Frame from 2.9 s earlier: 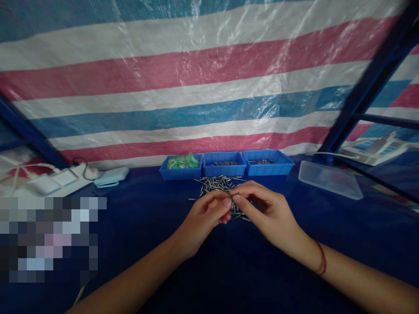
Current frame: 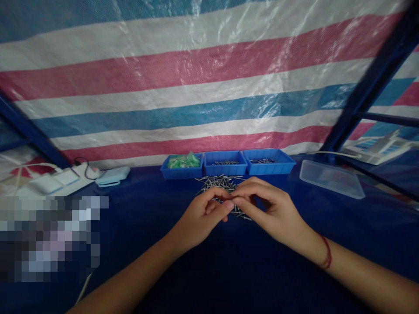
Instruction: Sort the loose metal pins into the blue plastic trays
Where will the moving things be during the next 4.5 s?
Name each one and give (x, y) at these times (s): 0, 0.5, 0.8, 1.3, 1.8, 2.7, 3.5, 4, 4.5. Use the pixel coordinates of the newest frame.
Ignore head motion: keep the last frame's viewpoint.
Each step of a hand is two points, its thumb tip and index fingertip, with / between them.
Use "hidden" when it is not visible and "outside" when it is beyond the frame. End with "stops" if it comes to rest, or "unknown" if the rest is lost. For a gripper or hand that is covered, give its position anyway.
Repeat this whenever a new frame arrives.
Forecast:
metal pin: (230, 199) (224, 197) (226, 194) (269, 161) hidden hidden hidden hidden hidden
metal pin: hidden hidden hidden hidden hidden (227, 199) (230, 191) (233, 191) hidden
left hand: (234, 204)/(234, 204) (229, 200)/(224, 199) (226, 196)/(221, 194) (198, 170)/(203, 172) (197, 193)/(196, 195) (225, 197)/(226, 197) (221, 195)/(224, 194) (222, 196)/(225, 193) (207, 203)/(203, 199)
right hand: (236, 201)/(231, 198) (237, 197)/(233, 198) (232, 199)/(232, 207) (273, 159)/(271, 162) (248, 179)/(245, 181) (227, 207)/(228, 218) (234, 195)/(230, 193) (239, 191)/(237, 193) (271, 160)/(271, 150)

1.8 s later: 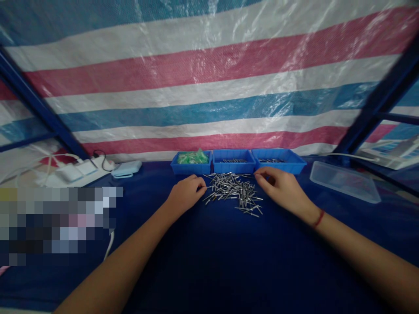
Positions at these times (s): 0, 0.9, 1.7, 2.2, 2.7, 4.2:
metal pin: hidden (236, 194) (240, 186) (243, 186) hidden hidden
left hand: (206, 187)/(204, 190) (234, 191)/(236, 192) (231, 189)/(234, 189) (231, 190)/(234, 188) (215, 197)/(211, 193) (236, 197)/(238, 199)
right hand: (257, 176)/(253, 178) (236, 201)/(237, 211) (243, 190)/(240, 188) (249, 186)/(246, 188) (281, 159)/(281, 149) (240, 190)/(238, 189)

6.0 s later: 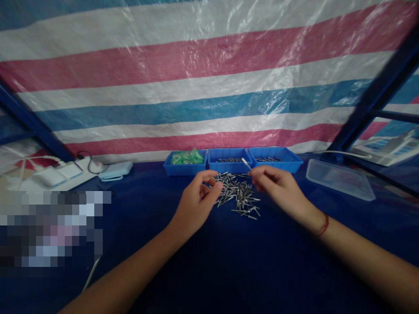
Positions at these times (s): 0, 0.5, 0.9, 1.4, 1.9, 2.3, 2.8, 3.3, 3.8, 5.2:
metal pin: hidden hidden hidden (226, 191) (234, 191) (235, 194) (230, 195) (269, 158) hidden hidden
left hand: (220, 185)/(218, 176) (221, 204)/(218, 200) (219, 202)/(216, 206) (225, 192)/(226, 198) (234, 196)/(236, 197) (236, 198)/(240, 199) (231, 197)/(229, 195) (227, 198)/(230, 195) (221, 203)/(221, 205) (230, 196)/(229, 194)
right hand: (253, 172)/(251, 179) (278, 157)/(275, 160) (249, 181)/(245, 184) (236, 194)/(232, 191) (237, 193)/(236, 195) (238, 194)/(237, 196) (236, 198)/(233, 200) (273, 157)/(273, 161) (253, 178)/(248, 180) (235, 197)/(232, 201)

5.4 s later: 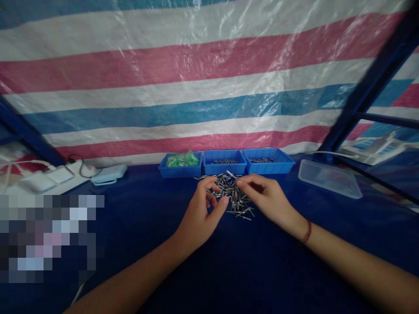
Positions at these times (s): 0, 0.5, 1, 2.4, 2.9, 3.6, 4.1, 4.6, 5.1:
left hand: (224, 199)/(218, 179) (230, 213)/(233, 206) (224, 201)/(226, 204) (222, 195)/(225, 192) (224, 197)/(228, 198) (225, 207)/(228, 207) (234, 215)/(232, 216) (228, 207)/(226, 208) (221, 200)/(220, 204)
right hand: (238, 183)/(236, 186) (268, 158)/(261, 168) (234, 197)/(232, 201) (232, 197)/(228, 201) (237, 197)/(232, 197) (266, 159)/(270, 154) (243, 181)/(240, 177) (239, 188)/(234, 187) (237, 190)/(232, 191)

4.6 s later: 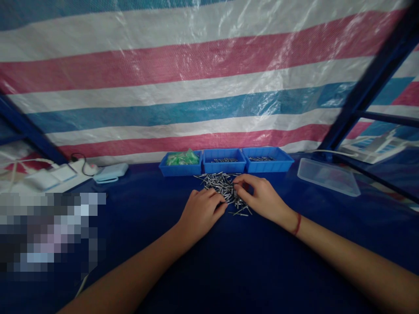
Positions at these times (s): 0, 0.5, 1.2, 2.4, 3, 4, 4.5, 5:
metal pin: hidden hidden (226, 191) (257, 159) hidden hidden hidden hidden
left hand: (226, 204)/(225, 206) (219, 197)/(219, 202) (224, 196)/(225, 200) (223, 200)/(226, 200) (221, 200)/(221, 202) (226, 197)/(229, 201) (224, 196)/(225, 195) (224, 205)/(224, 202)
right hand: (237, 185)/(232, 185) (236, 187)/(230, 189) (230, 190)/(228, 194) (262, 156)/(260, 165) (237, 187)/(240, 196) (230, 194)/(229, 194) (232, 196)/(229, 195) (273, 151)/(273, 154)

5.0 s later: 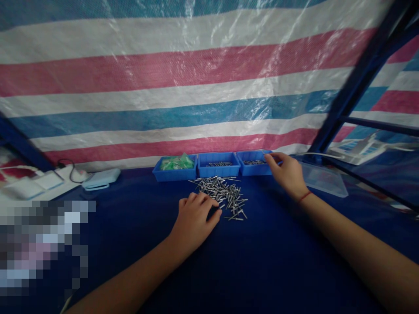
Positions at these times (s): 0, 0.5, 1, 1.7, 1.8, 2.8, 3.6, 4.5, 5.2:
left hand: (219, 210)/(218, 207) (213, 199)/(216, 201) (216, 198)/(218, 195) (215, 198)/(217, 198) (215, 197)/(217, 196) (228, 218)/(228, 220) (218, 202)/(219, 205) (218, 198)/(218, 201) (216, 199)/(217, 200)
right hand: (265, 155)/(266, 158) (227, 196)/(224, 194) (220, 204)/(222, 215) (220, 202)/(218, 206) (221, 201)/(218, 203) (244, 172)/(242, 166) (228, 204)/(222, 206) (223, 204)/(218, 209) (226, 196)/(225, 193)

